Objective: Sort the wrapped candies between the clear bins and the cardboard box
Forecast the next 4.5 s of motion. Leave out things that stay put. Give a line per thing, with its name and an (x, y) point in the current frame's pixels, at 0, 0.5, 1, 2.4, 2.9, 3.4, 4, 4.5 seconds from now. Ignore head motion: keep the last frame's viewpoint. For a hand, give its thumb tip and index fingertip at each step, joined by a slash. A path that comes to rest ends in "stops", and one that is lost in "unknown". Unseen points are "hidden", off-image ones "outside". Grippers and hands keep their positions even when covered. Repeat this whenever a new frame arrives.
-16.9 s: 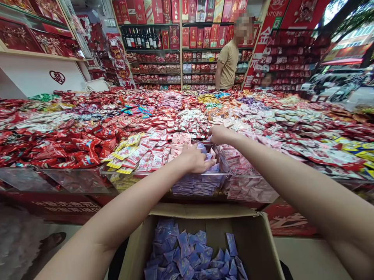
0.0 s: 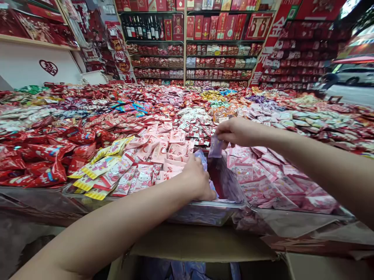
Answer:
right hand: (218, 138)/(215, 142) (220, 150)/(213, 137) (221, 147)/(214, 151) unknown

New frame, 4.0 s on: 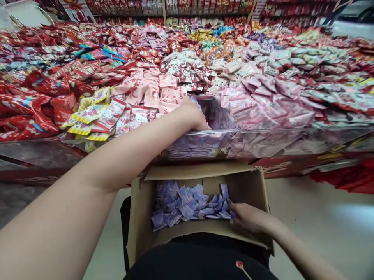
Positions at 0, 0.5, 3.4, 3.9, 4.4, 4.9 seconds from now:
left hand: (213, 132)/(203, 124) (213, 131)/(200, 122) (211, 128)/(201, 114) (207, 130)/(198, 113) (215, 107)/(202, 116) (213, 129)/(199, 120)
right hand: (235, 217)/(228, 216) (215, 202)/(209, 206) unknown

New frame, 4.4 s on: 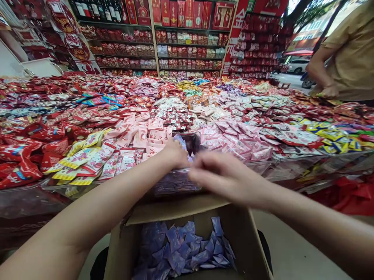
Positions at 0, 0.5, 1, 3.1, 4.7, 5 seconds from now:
left hand: (197, 148)/(188, 153) (197, 166)/(186, 157) stops
right hand: (192, 175)/(185, 179) (218, 227)/(212, 225) (219, 235)/(214, 230) unknown

